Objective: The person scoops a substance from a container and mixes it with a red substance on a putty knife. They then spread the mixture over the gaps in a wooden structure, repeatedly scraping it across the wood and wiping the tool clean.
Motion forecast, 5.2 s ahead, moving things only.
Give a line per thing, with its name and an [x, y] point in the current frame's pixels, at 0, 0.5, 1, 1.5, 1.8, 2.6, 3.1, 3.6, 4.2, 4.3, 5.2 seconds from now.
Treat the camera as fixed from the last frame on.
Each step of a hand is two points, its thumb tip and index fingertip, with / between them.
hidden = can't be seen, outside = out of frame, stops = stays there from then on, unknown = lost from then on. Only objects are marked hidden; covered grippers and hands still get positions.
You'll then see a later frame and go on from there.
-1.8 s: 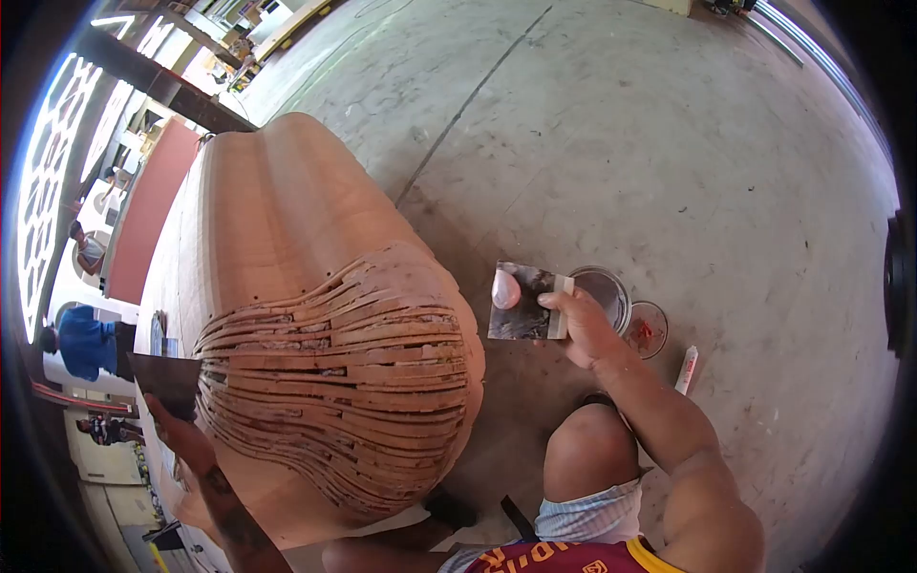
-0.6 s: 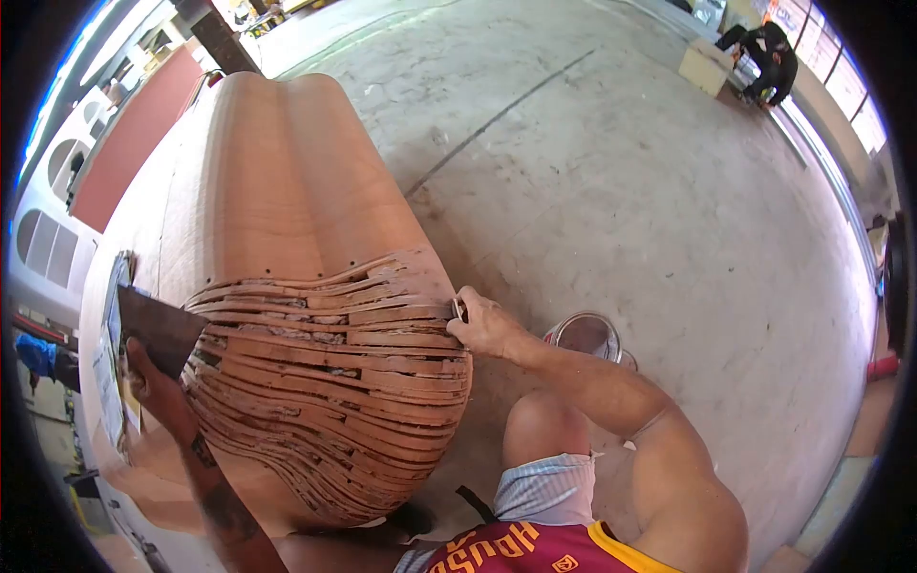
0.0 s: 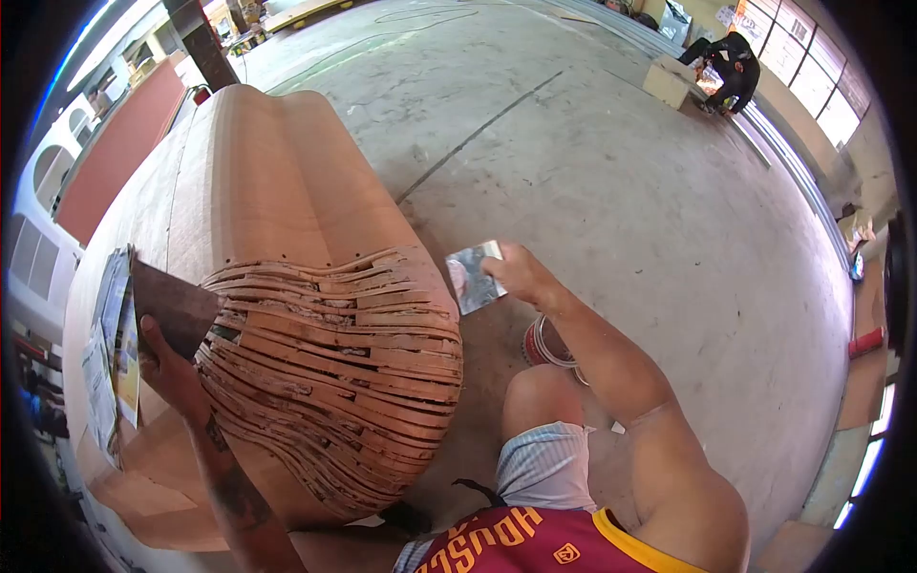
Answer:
small putty knife with pale handle: [476, 276] [483, 306] [473, 298] [464, 300] [462, 299] [429, 294] [487, 300] [470, 312] [485, 313] [478, 318] [487, 292]
right hand: [484, 269]/[474, 266] [488, 304]/[480, 294] [479, 299]/[475, 299] [470, 299]/[460, 291] [466, 300]/[457, 290] [428, 294]/[425, 285] [489, 296]/[480, 294] [472, 311]/[471, 316] [481, 311]/[478, 315] [475, 313]/[471, 320] [485, 287]/[480, 290]

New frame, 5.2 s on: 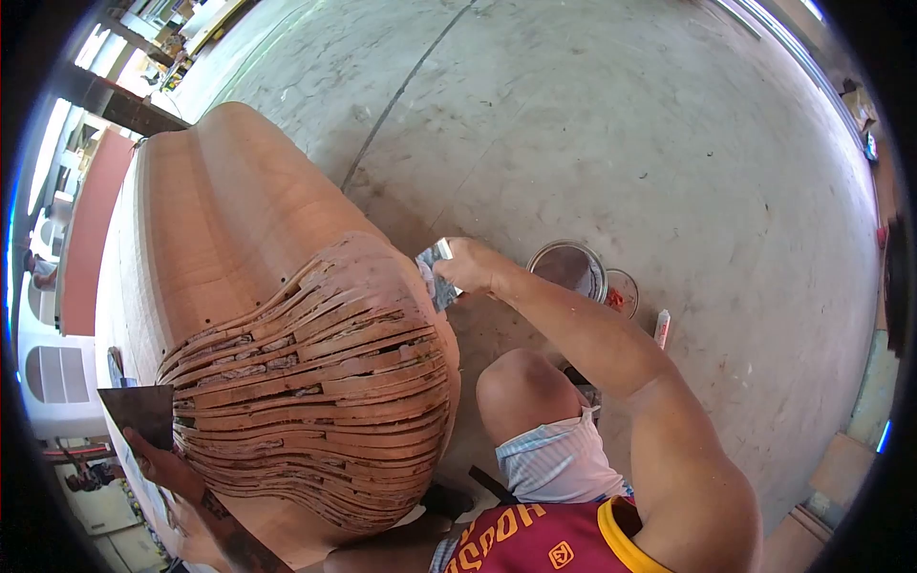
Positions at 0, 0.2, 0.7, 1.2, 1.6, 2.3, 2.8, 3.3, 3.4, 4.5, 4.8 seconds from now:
small putty knife with pale handle: [437, 274] [441, 279] [411, 279] [437, 269] [342, 492] [504, 458] outside [531, 518] [572, 495] [533, 318] [465, 294]
wide dark metal scraper plate: [140, 414] [140, 415] [139, 416] [140, 418] [293, 449] [345, 542] outside outside outside [153, 438] [135, 409]
left hand: [126, 429]/[138, 427] [125, 431]/[134, 420] [127, 429]/[136, 426] [127, 436]/[133, 431] [251, 473]/[271, 459] [311, 564]/[318, 541] outside outside outside [132, 474]/[125, 448] [150, 435]/[119, 428]
right hand: [431, 269]/[429, 272] [435, 275]/[436, 284] [412, 278]/[411, 276] [443, 267]/[428, 260] [420, 497]/[366, 523] [530, 469]/[500, 434] outside [567, 500]/[537, 516] [611, 489]/[578, 486] [546, 317]/[520, 300] [479, 294]/[465, 285]

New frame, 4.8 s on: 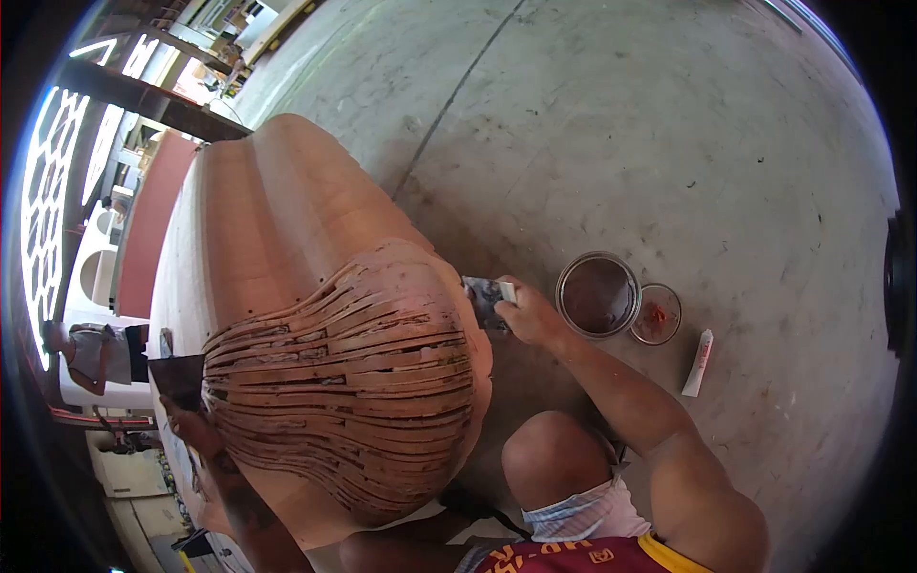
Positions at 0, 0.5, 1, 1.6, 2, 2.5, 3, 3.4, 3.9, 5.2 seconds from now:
small putty knife with pale handle: [489, 302] [453, 299] [469, 278] [433, 272] [469, 294] [429, 266] [443, 289] [410, 276] [428, 290] outside
wide dark metal scraper plate: [178, 381] [176, 385] [176, 383] [177, 383] [176, 380] [176, 380] [177, 382] [177, 380] [180, 380] outside
left hand: [188, 405]/[159, 396] [166, 406]/[163, 399] [163, 400]/[175, 400] [169, 410]/[160, 398] [162, 395]/[182, 404] [174, 402]/[164, 397] [170, 406]/[165, 400] [164, 395]/[182, 399] [163, 396]/[176, 393] outside
right hand: [501, 304]/[490, 294] [460, 307]/[458, 288] [470, 274]/[469, 276] [437, 269]/[437, 269] [469, 296]/[468, 295] [431, 272]/[437, 270] [442, 296]/[445, 293] [408, 273]/[416, 271] [425, 293]/[434, 296] outside

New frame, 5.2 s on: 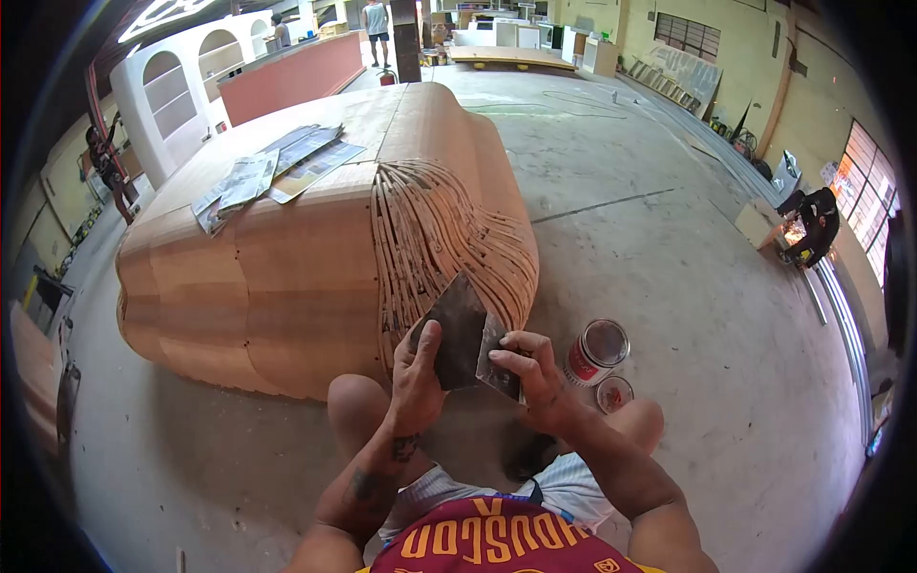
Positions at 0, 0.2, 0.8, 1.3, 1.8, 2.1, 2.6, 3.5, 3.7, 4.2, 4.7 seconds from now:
small putty knife with pale handle: [497, 357] [496, 361] [481, 362] [479, 367] [502, 285] [475, 295] [463, 291] [474, 315] [501, 303] [511, 287] [466, 330]
wide dark metal scraper plate: [453, 329] [454, 353] [420, 312] [454, 343] [429, 361] [413, 344] [412, 330] [413, 337] [410, 338] [412, 340] [420, 336]
left hand: [435, 325]/[460, 318] [421, 340]/[443, 332] [389, 323]/[399, 323] [440, 356]/[441, 335] [420, 363]/[418, 363] [396, 344]/[397, 357] [391, 332]/[396, 345] [391, 332]/[400, 350] [385, 335]/[396, 348] [392, 337]/[402, 351] [402, 327]/[411, 339]
right hand: [515, 385]/[499, 352] [494, 383]/[494, 354] [496, 370]/[491, 341] [488, 370]/[480, 348] [500, 291]/[493, 267] [475, 313]/[470, 295] [458, 304]/[460, 279] [484, 318]/[486, 305] [509, 303]/[513, 289] [515, 292]/[521, 282] [470, 350]/[466, 325]

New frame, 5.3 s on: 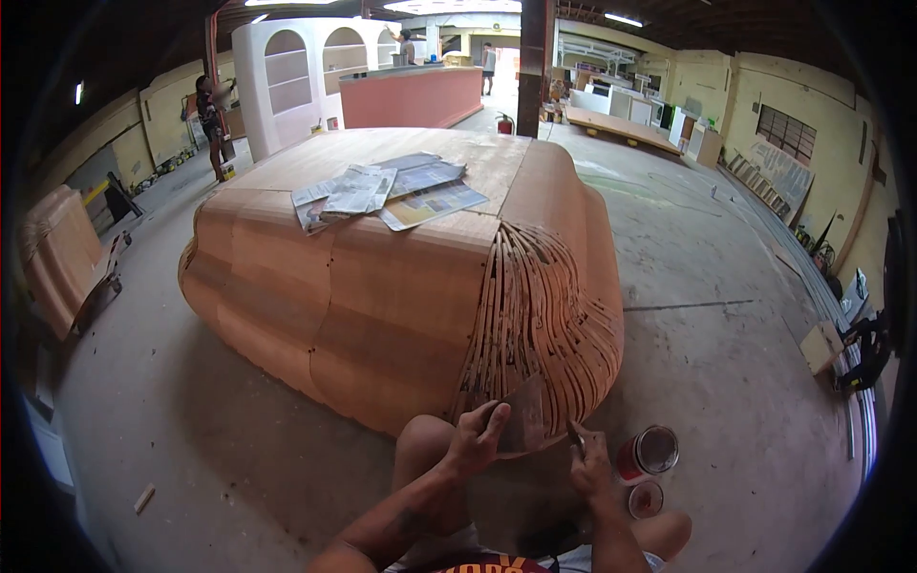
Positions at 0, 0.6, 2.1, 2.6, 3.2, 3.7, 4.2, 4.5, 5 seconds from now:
small putty knife with pale handle: [576, 435] [600, 380] [742, 433] [708, 451] [671, 447] [657, 442] [666, 437] [660, 442] [662, 447]
wide dark metal scraper plate: [520, 417] [498, 391] [524, 413] [553, 421] [552, 417] [532, 413] [530, 414] [527, 420] [517, 419]
left hand: [504, 405]/[507, 418] [472, 381]/[481, 395] [514, 411]/[506, 392] [551, 407]/[530, 407] [555, 400]/[528, 404] [527, 406]/[511, 390] [526, 405]/[509, 398] [513, 408]/[506, 404] [503, 401]/[495, 402]
right hand: [578, 449]/[577, 425] [598, 392]/[604, 377] [748, 436]/[749, 428] [712, 451]/[711, 446] [673, 450]/[675, 448] [656, 449]/[653, 445] [673, 445]/[667, 437] [668, 442]/[665, 441] [671, 446]/[669, 445]

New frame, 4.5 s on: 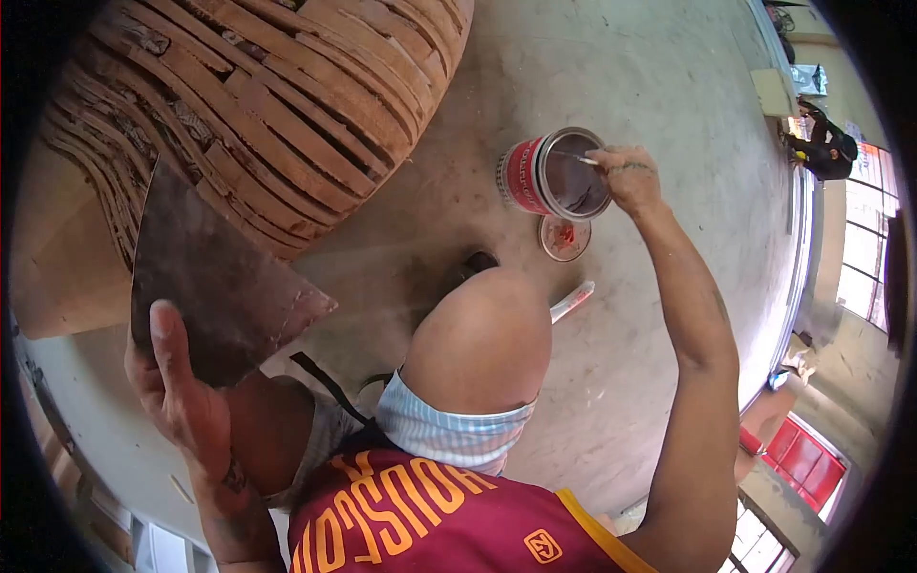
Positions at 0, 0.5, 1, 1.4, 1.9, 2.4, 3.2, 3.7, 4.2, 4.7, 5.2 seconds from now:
small putty knife with pale handle: [585, 162] [587, 167] [587, 177] [595, 170] [591, 174] [600, 162] [587, 167] [567, 169] [575, 174] [595, 182] [729, 211]
wide dark metal scraper plate: [215, 279] [190, 304] [193, 293] [191, 294] [194, 281] [192, 277] [209, 283] [219, 278] [215, 262] [220, 281] [584, 186]
left hand: [148, 319]/[158, 282] [119, 340]/[137, 303] [121, 339]/[141, 300] [122, 338]/[136, 293] [121, 324]/[137, 279] [123, 320]/[139, 278] [137, 305]/[154, 268] [141, 294]/[161, 263] [138, 278]/[158, 247] [148, 311]/[171, 284] [573, 161]/[560, 172]
right hand: [600, 166]/[592, 159] [605, 169]/[599, 165] [601, 181]/[596, 172] [604, 178]/[603, 172] [599, 178]/[601, 178] [606, 167]/[610, 163] [594, 176]/[591, 167] [569, 186]/[570, 188] [569, 164]/[568, 172] [603, 189]/[602, 186] [737, 232]/[727, 217]

